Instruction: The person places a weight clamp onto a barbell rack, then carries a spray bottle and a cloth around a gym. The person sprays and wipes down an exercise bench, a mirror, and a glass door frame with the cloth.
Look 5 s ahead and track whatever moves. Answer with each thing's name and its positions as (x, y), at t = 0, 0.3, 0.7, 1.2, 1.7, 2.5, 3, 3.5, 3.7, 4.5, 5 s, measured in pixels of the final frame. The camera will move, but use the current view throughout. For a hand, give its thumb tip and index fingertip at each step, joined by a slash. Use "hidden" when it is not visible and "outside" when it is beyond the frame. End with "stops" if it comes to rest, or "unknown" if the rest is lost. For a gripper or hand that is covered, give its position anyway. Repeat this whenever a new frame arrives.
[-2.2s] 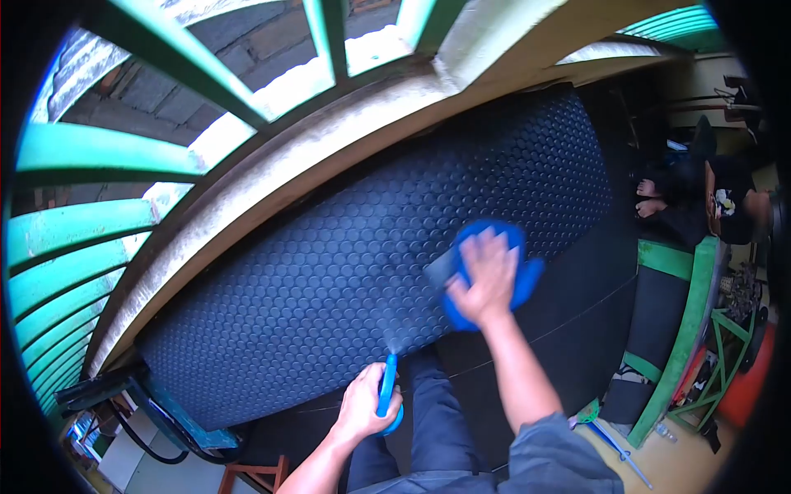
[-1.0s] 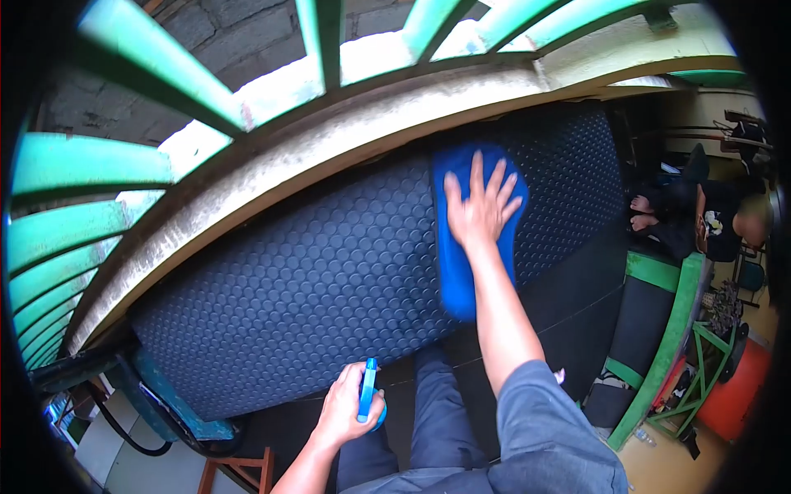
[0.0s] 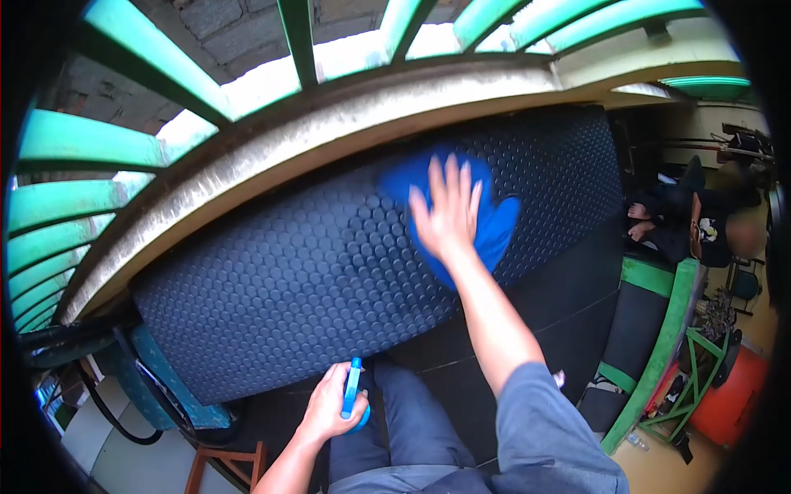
blue spray bottle: (355, 399) (368, 407) (382, 432) (365, 433) (284, 439) (275, 427) (269, 404) (252, 412) (245, 415) (209, 438) (207, 440)
blue and gray cloth: (460, 220) (385, 285) (462, 362) (380, 312) (372, 239) (361, 311) (330, 283) (242, 341) (266, 222) (179, 364) (177, 384)
left hand: (361, 395)/(355, 367) (376, 402)/(368, 377) (392, 429)/(383, 403) (373, 428)/(365, 405) (291, 434)/(283, 413) (278, 430)/(272, 410) (275, 402)/(262, 377) (255, 405)/(244, 387) (248, 413)/(239, 398) (211, 435)/(200, 419) (209, 439)/(198, 423)
right hand: (403, 205)/(424, 171) (351, 309)/(348, 279) (510, 338)/(500, 342) (361, 346)/(387, 314) (350, 272)/(383, 243) (357, 305)/(396, 284) (336, 285)/(352, 245) (259, 343)/(240, 314) (262, 249)/(274, 220) (188, 358)/(170, 335) (185, 379)/(166, 366)

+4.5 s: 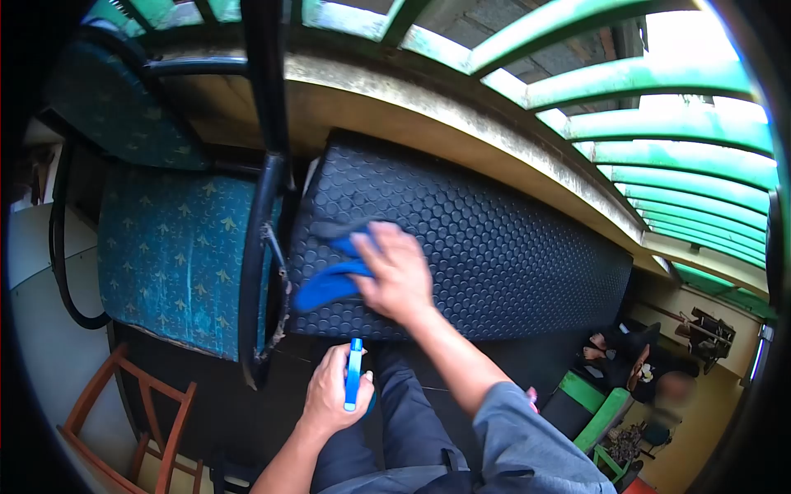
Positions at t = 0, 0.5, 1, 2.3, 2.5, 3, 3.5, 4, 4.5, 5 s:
blue spray bottle: (355, 380) (327, 383) (323, 399) (341, 407) (359, 403) (378, 412) (454, 403) (543, 389) (578, 369) (605, 349)
blue and gray cloth: (339, 267) (299, 289) (330, 262) (406, 321) (441, 289) (504, 320) (501, 329) (472, 360) (546, 334) (591, 329)
left hand: (365, 377)/(355, 351) (338, 382)/(325, 356) (332, 396)/(322, 371) (347, 402)/(348, 378) (363, 399)/(363, 376) (382, 407)/(384, 387) (455, 399)/(458, 380) (541, 386)/(547, 371) (576, 366)/(581, 359) (603, 349)/(604, 341)
right hand: (364, 268)/(371, 229) (324, 288)/(309, 258) (287, 297)/(288, 271) (413, 337)/(422, 313) (421, 307)/(437, 286) (505, 331)/(514, 330) (514, 340)/(502, 331) (483, 360)/(470, 353) (554, 335)/(542, 327) (595, 331)/(587, 326)

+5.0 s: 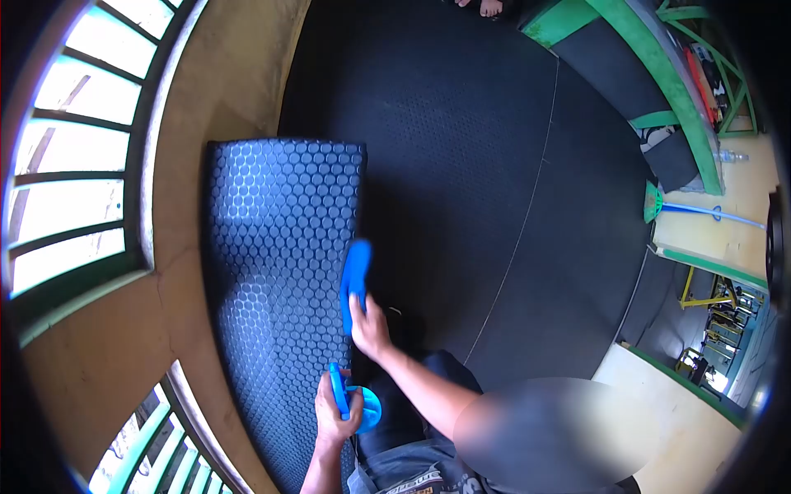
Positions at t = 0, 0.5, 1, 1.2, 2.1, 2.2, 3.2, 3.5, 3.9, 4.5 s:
blue spray bottle: (352, 401) (351, 312) (367, 224) (362, 223) outside outside outside outside (600, 490) (648, 449)
blue and gray cloth: (355, 282) (398, 170) (324, 130) (242, 136) (437, 418) (455, 466) outside outside outside (643, 452)
left hand: (356, 395)/(344, 377) (356, 306)/(340, 285) (375, 222)/(356, 208) (370, 219)/(349, 208) (495, 493)/outside outside outside outside outside (644, 455)/(646, 450)
right hand: (351, 299)/(351, 290) (409, 167)/(402, 171) (331, 132)/(322, 132) (247, 135)/(242, 136) (452, 427)/(432, 409) (469, 472)/(449, 457) outside outside outside (639, 462)/(641, 454)

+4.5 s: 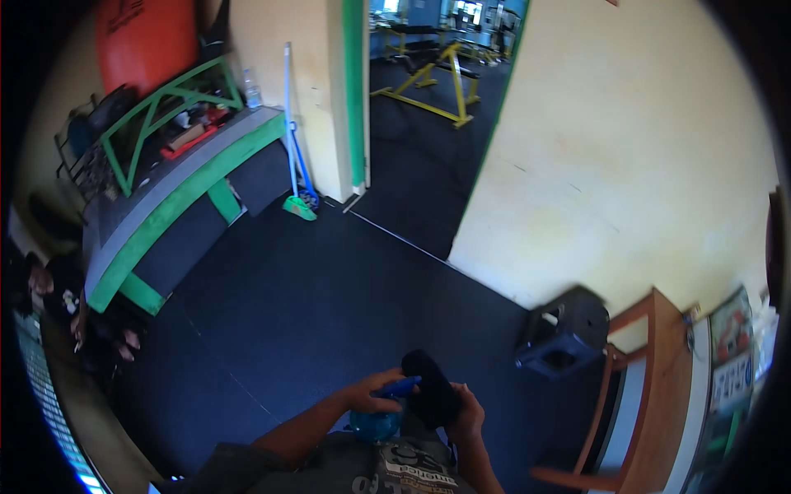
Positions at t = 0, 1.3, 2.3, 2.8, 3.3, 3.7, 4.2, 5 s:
blue spray bottle: (382, 410) (385, 157) (420, 66) (410, 52) (374, 50) (340, 49) (312, 56) (265, 64)
blue and gray cloth: (430, 388) (420, 166) (424, 88) (411, 82) (382, 64) (350, 54) (309, 52) (269, 66)
left hand: (401, 414)/(419, 390) (395, 158)/(402, 154) (422, 65)/(428, 66) (409, 53)/(411, 51) (378, 48)/(382, 50) (344, 48)/(343, 49) (312, 56)/(310, 57) (266, 64)/(264, 64)
right hand: (457, 392)/(445, 384) (426, 168)/(427, 169) (433, 93)/(424, 100) (418, 81)/(410, 87) (384, 65)/(379, 66) (353, 54)/(348, 56) (315, 52)/(310, 50) (275, 70)/(278, 70)

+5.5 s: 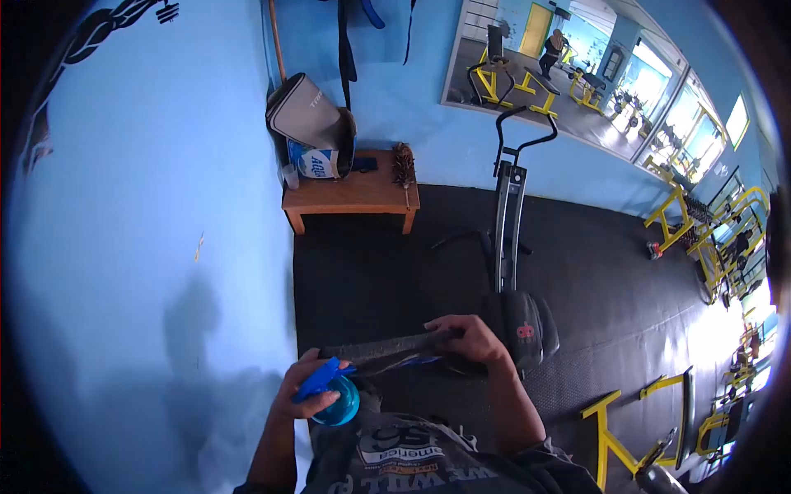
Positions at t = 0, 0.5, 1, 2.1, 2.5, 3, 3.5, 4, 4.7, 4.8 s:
blue spray bottle: (330, 391) (350, 225) (370, 174) (351, 181) (361, 149) (422, 160) (444, 347) (481, 485) outside hidden
blue and gray cloth: (389, 352) (383, 197) (384, 156) (361, 172) (361, 172) (361, 172) hidden hidden hidden hidden
dark blue and gray cloth: (363, 163) (363, 163) (363, 163) (362, 163) (374, 141) (454, 183) (451, 395) outside hidden hidden
left hand: (336, 399)/(342, 367) (363, 226)/(378, 210) (379, 173)/(383, 164) (358, 185)/(349, 176) (368, 154)/(367, 145) (414, 169)/(439, 171) (434, 356)/(461, 369) (456, 488)/outside unknown
right hand: (440, 346)/(434, 333) (392, 202)/(396, 210) (388, 165)/(389, 166) (367, 170)/(369, 164) (382, 148)/(384, 150) (431, 197)/(438, 205) (421, 413)/(426, 407) outside unknown

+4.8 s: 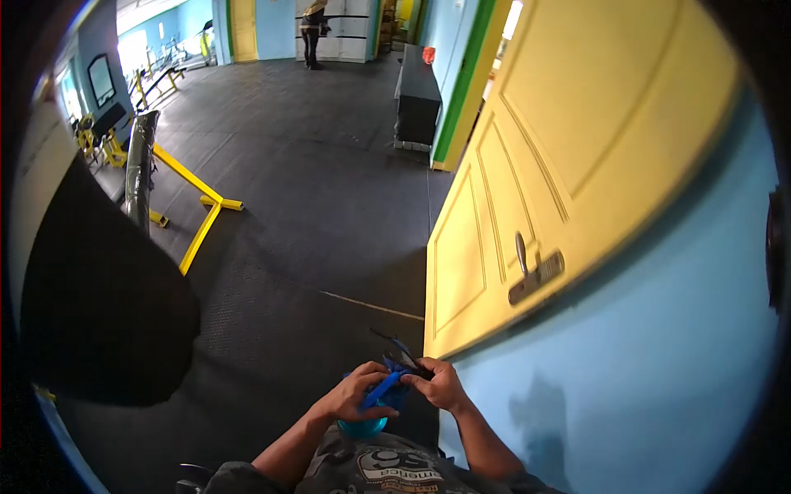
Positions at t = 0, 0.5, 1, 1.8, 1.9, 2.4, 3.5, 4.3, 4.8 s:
blue spray bottle: (368, 408) (366, 204) (335, 131) (272, 98) (270, 89) (259, 78) (231, 64) (212, 63) (205, 62)
dark blue and gray cloth: (400, 369) (397, 164) (360, 103) (273, 69) (273, 64) (261, 61) (238, 62) (218, 46) (211, 46)
left hand: (393, 417)/(394, 379) (381, 206)/(393, 195) (345, 129)/(350, 124) (278, 97)/(275, 90) (275, 89)/(274, 82) (263, 77)/(261, 74) (234, 64)/(229, 63) (215, 60)/(212, 63) (207, 60)/(204, 61)
right hand: (403, 379)/(406, 375) (408, 214)/(410, 201) (372, 125)/(364, 123) (285, 81)/(276, 86) (285, 80)/(278, 83) (270, 75)/(263, 80) (235, 73)/(234, 74) (219, 55)/(219, 56) (212, 54)/(211, 54)

